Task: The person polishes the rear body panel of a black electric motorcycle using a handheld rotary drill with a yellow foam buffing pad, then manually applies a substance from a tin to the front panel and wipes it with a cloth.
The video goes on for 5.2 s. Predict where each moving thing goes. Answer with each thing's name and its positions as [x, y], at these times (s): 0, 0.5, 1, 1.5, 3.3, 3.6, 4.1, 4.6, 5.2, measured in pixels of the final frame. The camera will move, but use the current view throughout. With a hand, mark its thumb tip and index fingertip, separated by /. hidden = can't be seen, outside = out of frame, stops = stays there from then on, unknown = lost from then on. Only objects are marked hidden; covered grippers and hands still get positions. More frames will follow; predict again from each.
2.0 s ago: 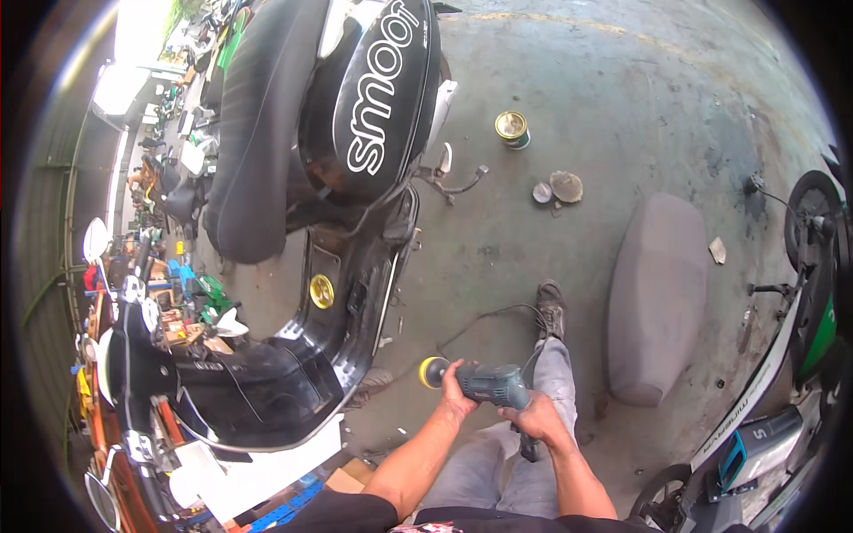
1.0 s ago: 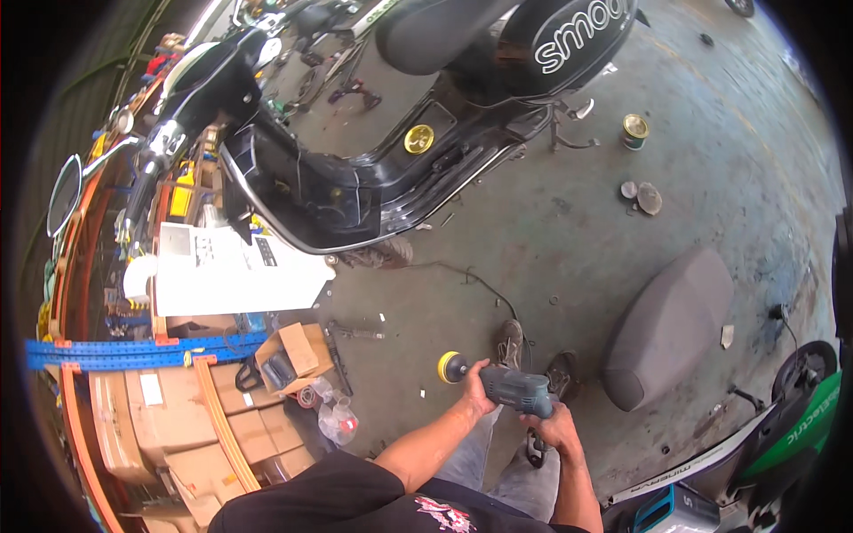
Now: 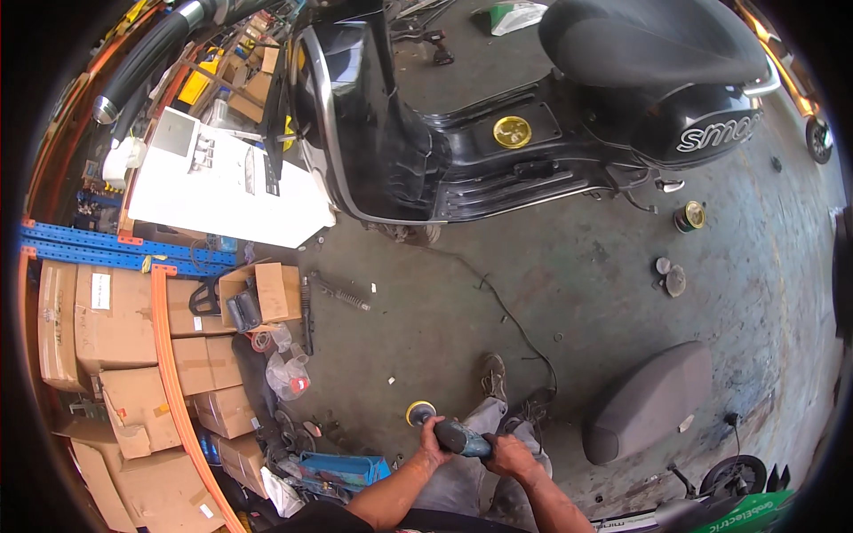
rotary drill with yellow foam pad: [454, 436] [435, 392] [505, 385] [477, 327] [471, 310] [479, 298] [498, 306] [496, 299] [474, 297]
open tin of polishing compound: [689, 217] [689, 217] [689, 217] [689, 217] hidden [537, 229] stops
left hand: [440, 415]/[454, 418] [416, 369]/[430, 370] [488, 366]/[495, 366] [490, 348]/[479, 333] [490, 321]/[482, 309] [492, 320]/[485, 301] [499, 320]/[493, 304] [499, 313]/[497, 298] [489, 316]/[479, 308]
right hand: [487, 455]/[484, 441] [469, 413]/[467, 400] [550, 402]/[547, 382] [677, 287]/[699, 272] [548, 265]/[535, 254] [550, 240]/[543, 225] [549, 244]/[543, 217] [542, 248]/[535, 223] [422, 140]/[413, 120]

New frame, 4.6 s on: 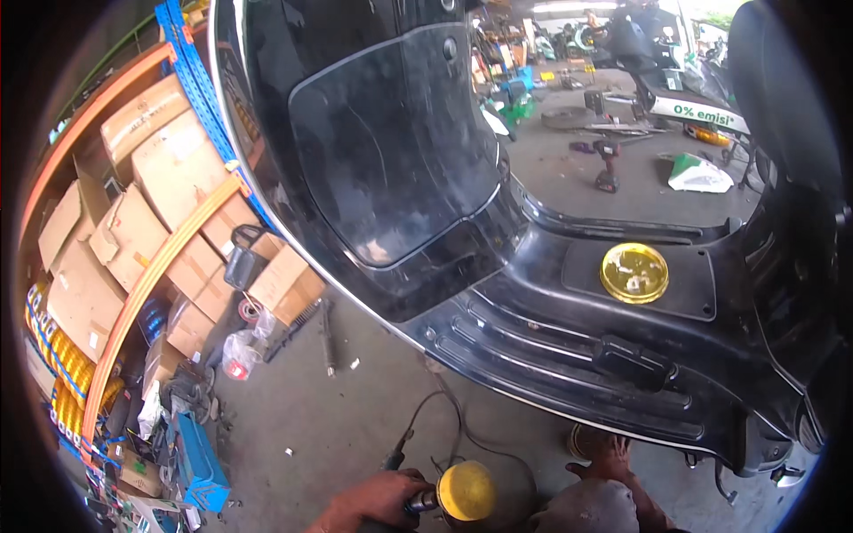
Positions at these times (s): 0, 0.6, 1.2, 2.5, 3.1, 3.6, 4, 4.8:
rotary drill with yellow foam pad: [433, 496] [419, 468] [406, 468] [421, 453] stops
left hand: [416, 513]/[435, 496] [411, 502]/[413, 483] [400, 501]/[406, 485] [415, 482]/[420, 469] stops
right hand: [566, 473]/[586, 435] [442, 149]/[453, 115] [418, 129]/[447, 93] [447, 70]/[458, 52] [430, 63]/[443, 49] [405, 94]/[427, 59] [391, 84]/[423, 54] [456, 74]/[466, 49]

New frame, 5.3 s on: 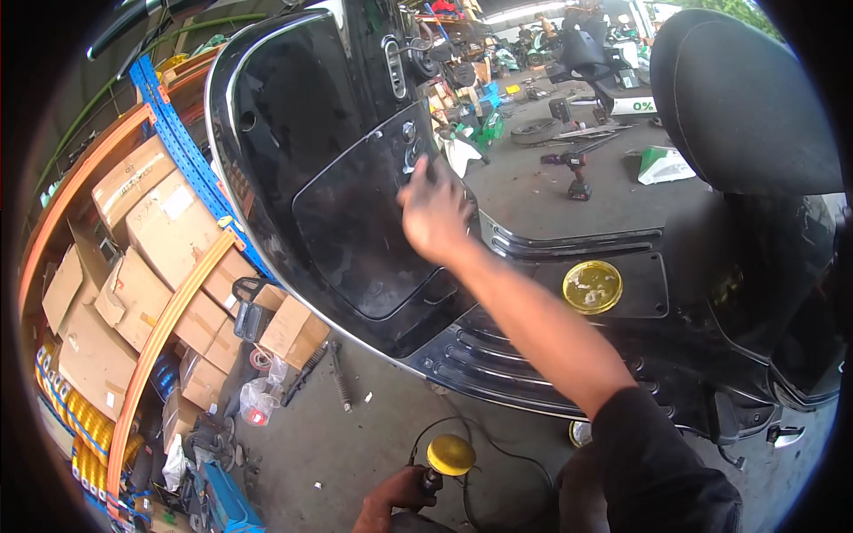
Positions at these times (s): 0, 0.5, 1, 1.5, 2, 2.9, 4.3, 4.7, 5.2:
rotary drill with yellow foam pad: [435, 474] [430, 478] [433, 475] [441, 477] [435, 482] [441, 481] [428, 492] stops
left hand: [432, 499]/[435, 486] [431, 502]/[432, 490] [433, 500]/[434, 488] [437, 502]/[439, 488] [432, 507]/[436, 491] [436, 505]/[442, 488] [428, 517]/[431, 498] [430, 513]/[433, 496] [423, 514]/[428, 494]
right hand: [402, 191]/[418, 161] [384, 194]/[406, 159] [358, 218]/[368, 158] [377, 181]/[366, 128] [349, 242]/[347, 193] [376, 178]/[377, 137] [438, 244]/[418, 213] [399, 251]/[394, 209] [602, 465]/[593, 450]

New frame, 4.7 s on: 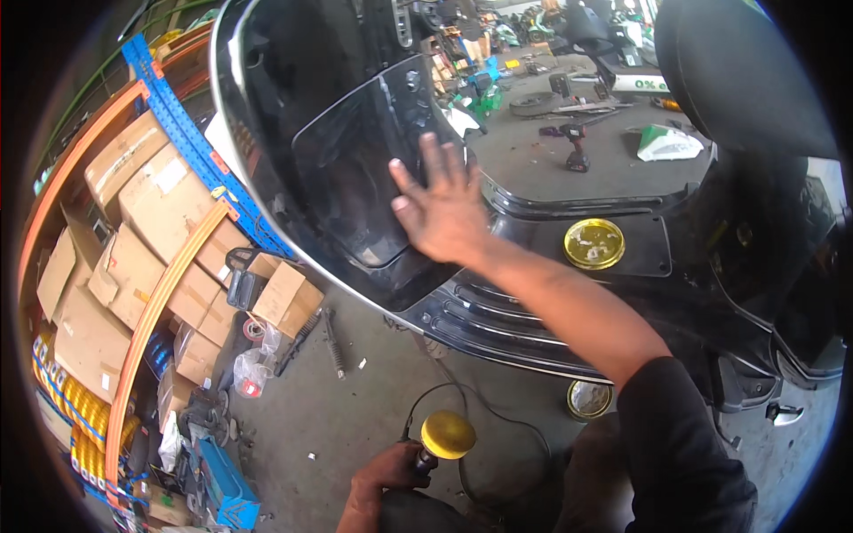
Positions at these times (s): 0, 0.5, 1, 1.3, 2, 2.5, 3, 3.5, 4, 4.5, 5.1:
rotary drill with yellow foam pad: [429, 454] [422, 457] [452, 467] [467, 464] [472, 465] stops
dirty beige wool buffing pad: hidden hidden hidden hidden outside outside [705, 468] [678, 454] [562, 443] [560, 455] [524, 469]
small dark round foam pad: hidden hidden hidden hidden [705, 520] [705, 520] [705, 520] [705, 520] [705, 520] [734, 466] [607, 430]
thin white sanding disc: hidden hidden hidden hidden [706, 520] [706, 520] [706, 520] [706, 520] [706, 520] [691, 496] [653, 446]
left hand: [428, 481]/[431, 463] [420, 483]/[425, 461] [455, 482]/[451, 470] [460, 483]/[464, 470] [453, 444]/[456, 438] [476, 445]/[479, 435] [714, 472]/[733, 452] [679, 457]/[677, 443] [563, 443]/[559, 428] [575, 441]/[573, 441] [566, 456]/[561, 403]
right hand: [402, 203]/[397, 163] [604, 429]/[595, 413] [587, 423]/[594, 389] [581, 431]/[595, 401] outside unknown

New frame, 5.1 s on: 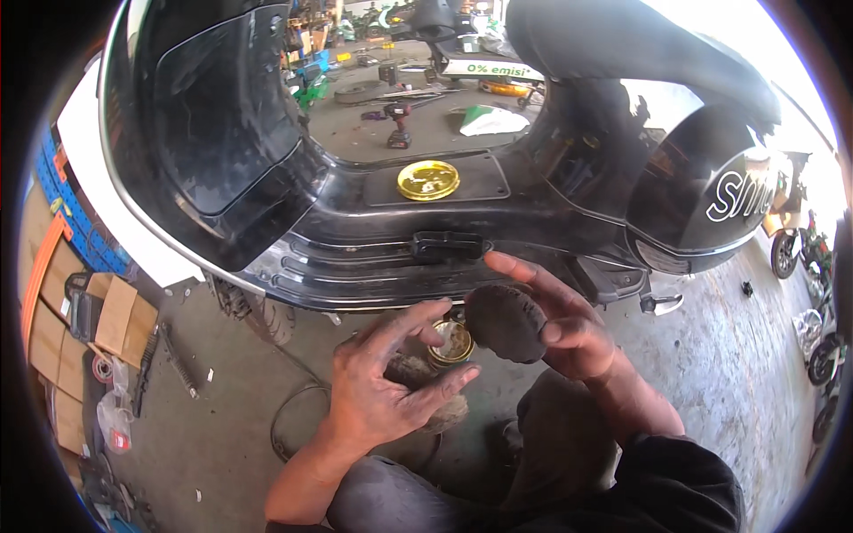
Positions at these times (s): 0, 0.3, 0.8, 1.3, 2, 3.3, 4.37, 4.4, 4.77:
dirty beige wool buffing pad: [433, 396] [428, 416] [438, 408] [440, 411] [439, 399] [434, 423] [429, 415] [429, 415] [420, 408]
small dark round foam pad: [505, 322] [484, 320] [496, 334] [491, 360] [482, 344] [476, 326] [489, 329] [489, 329] [492, 337]
thin white sanding disc: [545, 358] [496, 319] [496, 350] [484, 359] [475, 355] hidden hidden hidden hidden
left hand: [473, 366]/[446, 305] [464, 350]/[454, 329] [465, 358]/[457, 333] [473, 355]/[475, 342] [466, 348]/[463, 320] [472, 358]/[471, 348] [459, 354]/[453, 342] [458, 354]/[453, 341] [452, 337]/[457, 334]
right hand: [549, 340]/[501, 257] [490, 366]/[509, 255] [505, 353]/[523, 270] [500, 370]/[498, 294] [511, 352]/[507, 281] [504, 369]/[512, 305] [522, 332]/[529, 264] stops

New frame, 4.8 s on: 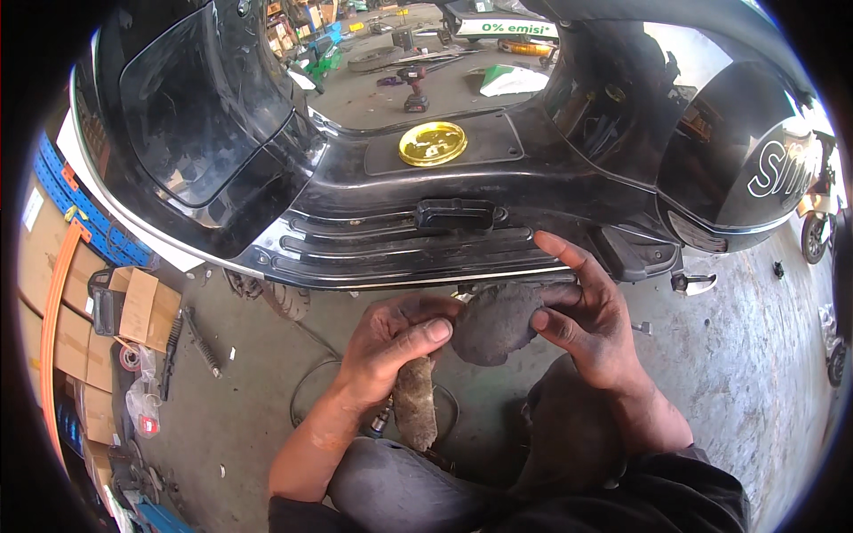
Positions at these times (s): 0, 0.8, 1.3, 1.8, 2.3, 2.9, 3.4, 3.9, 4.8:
dirty beige wool buffing pad: [414, 401] [421, 402] [428, 419] [438, 420] [418, 410] [421, 409] [395, 405] [362, 378] [468, 312]
small dark round foam pad: [497, 324] [509, 331] [527, 349] [496, 319] [506, 336] [494, 330] [505, 339] [603, 293] hidden
thin white sanding disc: hidden [508, 330] [523, 345] [490, 314] [486, 322] [484, 319] [452, 332] [393, 296] hidden
left hand: [449, 325]/[461, 317] [455, 338]/[451, 302] [476, 379]/[480, 359] [483, 355]/[480, 348] [461, 318]/[474, 322] [464, 319]/[474, 328] [413, 322]/[440, 335] [357, 299]/[393, 307] [415, 228]/[456, 253]
right hand: [534, 320]/[542, 240] [550, 319]/[562, 243] [548, 319]/[535, 254] [515, 335]/[514, 255] [531, 315]/[514, 264] [510, 345]/[527, 256] [521, 320]/[530, 253] [618, 280]/[632, 219] [513, 306]/[510, 264]

